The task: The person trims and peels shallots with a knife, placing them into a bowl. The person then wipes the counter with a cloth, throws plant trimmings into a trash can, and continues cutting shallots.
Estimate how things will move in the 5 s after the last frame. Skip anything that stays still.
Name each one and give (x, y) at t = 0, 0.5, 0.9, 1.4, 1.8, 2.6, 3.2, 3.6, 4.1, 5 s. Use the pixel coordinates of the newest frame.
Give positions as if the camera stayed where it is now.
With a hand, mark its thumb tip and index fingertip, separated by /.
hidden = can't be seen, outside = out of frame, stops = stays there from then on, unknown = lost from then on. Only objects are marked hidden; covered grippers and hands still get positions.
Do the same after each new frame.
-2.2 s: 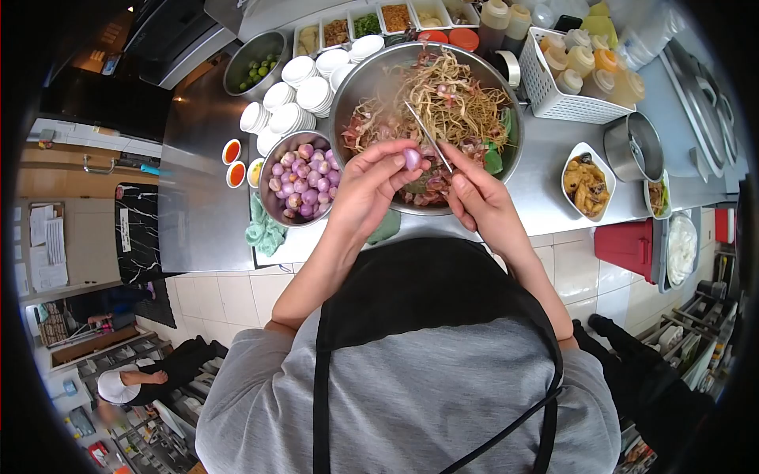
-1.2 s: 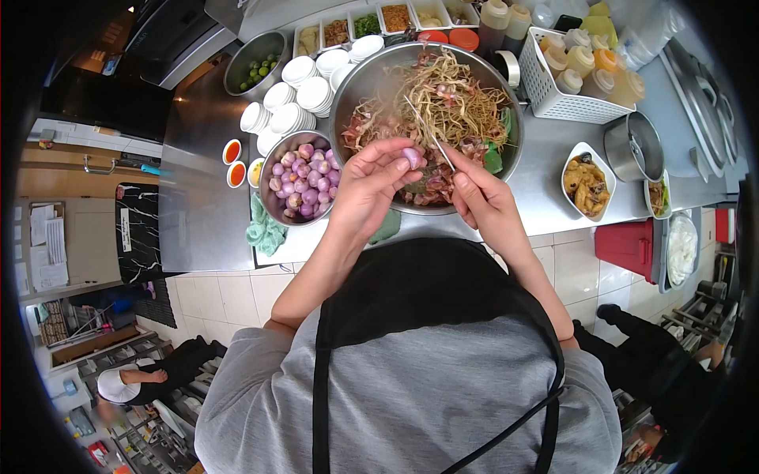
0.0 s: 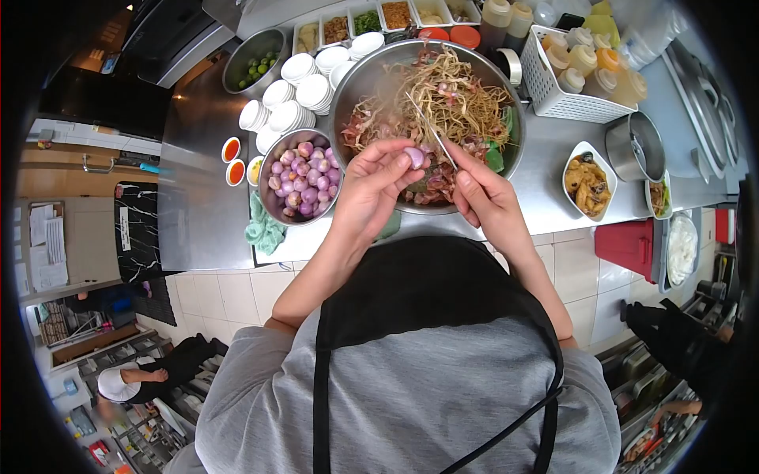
kitchen knife: (438, 139) (429, 148) (415, 152) (423, 147) (416, 158) (414, 153) (445, 135) (421, 150) (432, 142) (448, 138)
purple shallot: (414, 158) (416, 156) (416, 154) (415, 157) (417, 157) (417, 155) (414, 153) (417, 154) (418, 157) (322, 158)
left hand: (403, 157)/(408, 144) (407, 161)/(411, 139) (405, 158)/(409, 142) (407, 161)/(410, 140) (412, 165)/(416, 139) (412, 165)/(409, 136) (406, 161)/(409, 136) (410, 159)/(412, 138) (410, 163)/(412, 142) (324, 168)/(320, 145)
right hand: (460, 177)/(446, 150) (452, 183)/(437, 150) (446, 194)/(432, 156) (453, 187)/(438, 159) (450, 190)/(439, 155) (448, 190)/(434, 156) (465, 176)/(453, 151) (453, 185)/(441, 152) (456, 191)/(443, 166) (467, 177)/(453, 150)

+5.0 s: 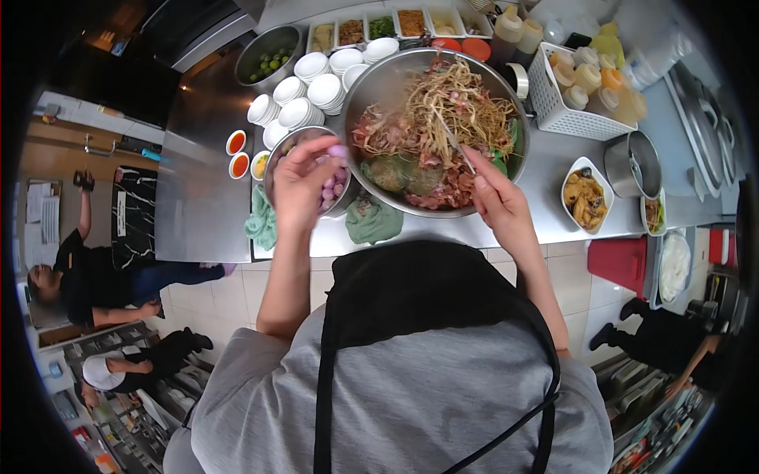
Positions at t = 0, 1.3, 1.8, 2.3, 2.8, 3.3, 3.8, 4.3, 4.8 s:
kitchen knife: (457, 145) hidden hidden hidden hidden (444, 103) stops
green wiping cloth: (374, 220) (356, 232) (360, 224) (362, 218) (506, 251) (496, 242) (540, 269) (552, 285) (620, 272)
left hand: (337, 163)/(336, 141) (274, 223)/(275, 216) (245, 216)/(245, 212) (264, 220)/(262, 216) (330, 235)/(329, 230) (488, 266)/(491, 231) (545, 254)/(547, 251) (564, 276)/(564, 269) (576, 187)/(573, 179)
right hand: (476, 181)/(464, 155) (364, 224)/(355, 214) (461, 77)/(450, 43) (362, 248)/(350, 233) (512, 247)/(512, 237) (507, 257)/(502, 241) (553, 264)/(554, 257) (561, 283)/(565, 277) (627, 263)/(630, 260)

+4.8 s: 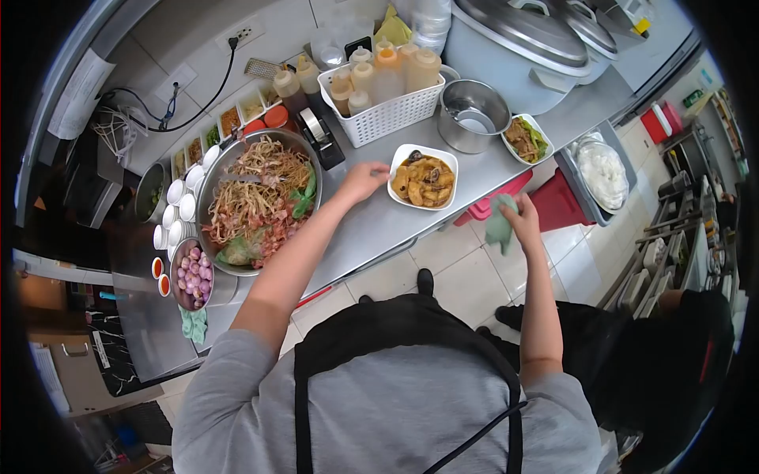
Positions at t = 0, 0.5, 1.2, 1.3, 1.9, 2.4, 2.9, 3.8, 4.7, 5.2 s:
green wiping cloth: (500, 223) (474, 189) (403, 174) (394, 193) (481, 213) (545, 170) (551, 203) (492, 184) (291, 280) (238, 343)
white bowl of yellow-brown stew: (423, 179) (420, 180) (371, 213) (368, 209) (383, 175) (366, 172) (365, 174) (367, 168) (356, 174) (356, 174)
white bowl of meat and green vegetables: (525, 140) (525, 140) (525, 140) (525, 140) (525, 140) (526, 140) (527, 175) (422, 153) stops
left hand: (389, 178)/(388, 173) (395, 156)/(397, 151) (349, 248)/(347, 232) (346, 246)/(344, 229) (358, 204)/(359, 194) (346, 203)/(345, 193) (346, 207)/(344, 196) (351, 201)/(341, 193) (291, 384)/(293, 378) (264, 398)/(265, 391)
right hand: (500, 209)/(503, 204) (463, 180)/(462, 175) (406, 147)/(412, 130) (381, 162)/(383, 149) (491, 199)/(489, 184) (551, 149)/(548, 150) (556, 186)/(554, 183) (510, 147)/(516, 147) (296, 299)/(276, 288) (228, 337)/(216, 341)

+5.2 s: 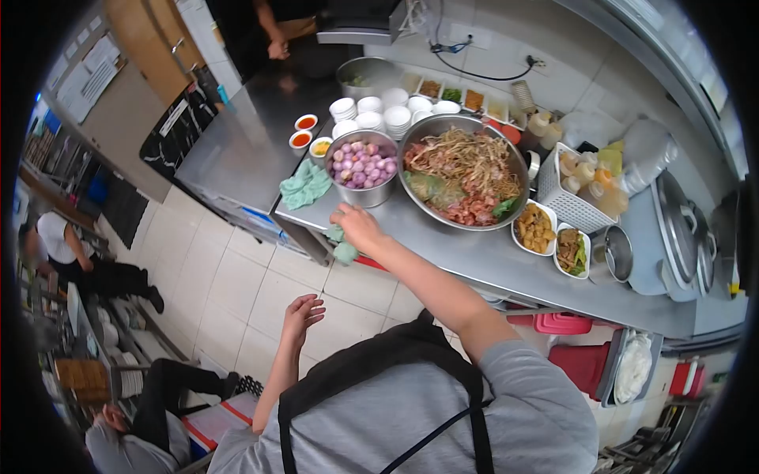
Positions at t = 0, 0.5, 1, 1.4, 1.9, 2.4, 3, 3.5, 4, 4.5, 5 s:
kitchen knife: hidden hidden (488, 148) (496, 129) (533, 146) (549, 145) (512, 172) (516, 160) (521, 147) (441, 117) (233, 145)
green wiping cloth: (343, 243) (383, 229) stops
bunch of dried shallot stalks: (468, 164) (468, 164) (464, 157) (467, 155) (468, 160) (474, 97) (484, 64) (441, 54) (384, 46) (226, 118) (138, 213)
left hand: (311, 301)/(315, 298) (422, 204)/(425, 191) (465, 167)/(469, 161) (473, 159)/(474, 155) (466, 136)/(481, 136) (471, 59)/(483, 59) (487, 13)/(496, 16) unknown
right hand: (350, 231)/(334, 223) (509, 172)/(508, 170) (503, 169)/(506, 162) (505, 149)/(507, 134) (522, 152)/(523, 147) (539, 147)/(541, 141) (508, 176)/(508, 168) unknown

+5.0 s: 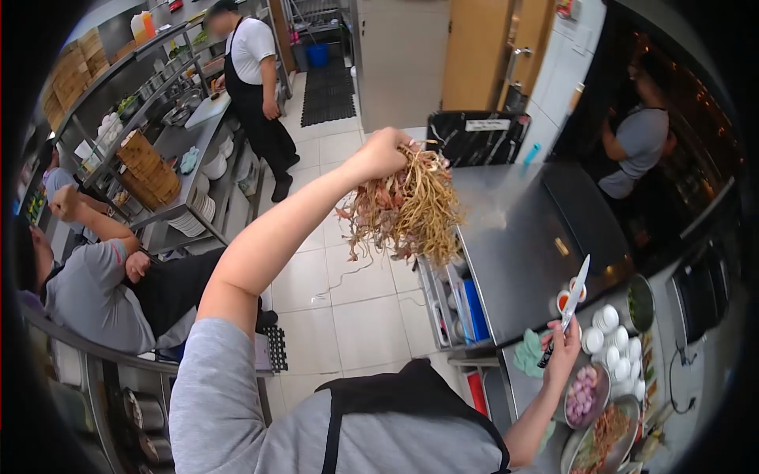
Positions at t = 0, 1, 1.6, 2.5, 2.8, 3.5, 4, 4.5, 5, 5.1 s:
kitchen knife: (568, 310) (401, 117) (390, 86) (334, 57) (324, 52) (352, 77) (327, 100) (299, 130) (280, 155) (275, 161)
bunch of dried shallot stalks: (406, 207) (340, 73) (325, 49) (281, 51) (256, 67) hidden hidden hidden hidden hidden
left hand: (400, 160)/(415, 154) (333, 61)/(337, 60) (319, 44)/(321, 43) (275, 51)/(275, 50) (251, 66)/(248, 67) (304, 70)/(303, 72) (355, 77)/(355, 77) (363, 105)/(362, 107) (359, 132)/(360, 134) (366, 140)/(369, 140)
right hand: (561, 325)/(569, 310) (400, 122)/(404, 119) (393, 89)/(391, 88) (337, 57)/(335, 56) (326, 52)/(324, 52) (349, 77)/(352, 79) (325, 127)/(322, 129) (298, 126)/(298, 128) (275, 150)/(274, 153) (266, 159)/(265, 165)

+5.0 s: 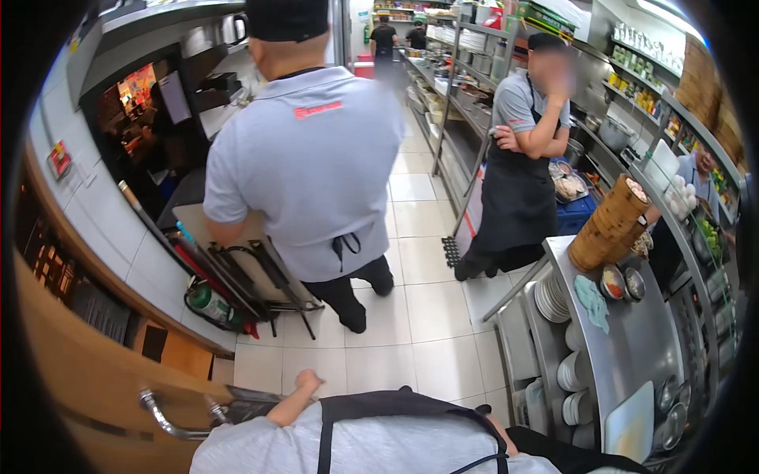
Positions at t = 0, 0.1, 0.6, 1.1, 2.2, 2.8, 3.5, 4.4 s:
kitchen knife: (450, 360) (453, 343) (462, 262) (465, 191) hidden hidden (298, 80) (270, 88)
left hand: (318, 383)/(318, 381) (312, 371)/(308, 370) (371, 277)/(371, 278) (414, 163)/(416, 163) (338, 95)/(337, 95) (293, 103)/(292, 100) (293, 97)/(292, 95) (271, 99)/(270, 99)
right hand: (480, 430)/(480, 428) (487, 397)/(487, 393) (467, 268)/(462, 260) (470, 198)/(465, 191) (428, 131)/(423, 132) (354, 96)/(348, 94) (303, 80)/(298, 79) (275, 91)/(275, 91)

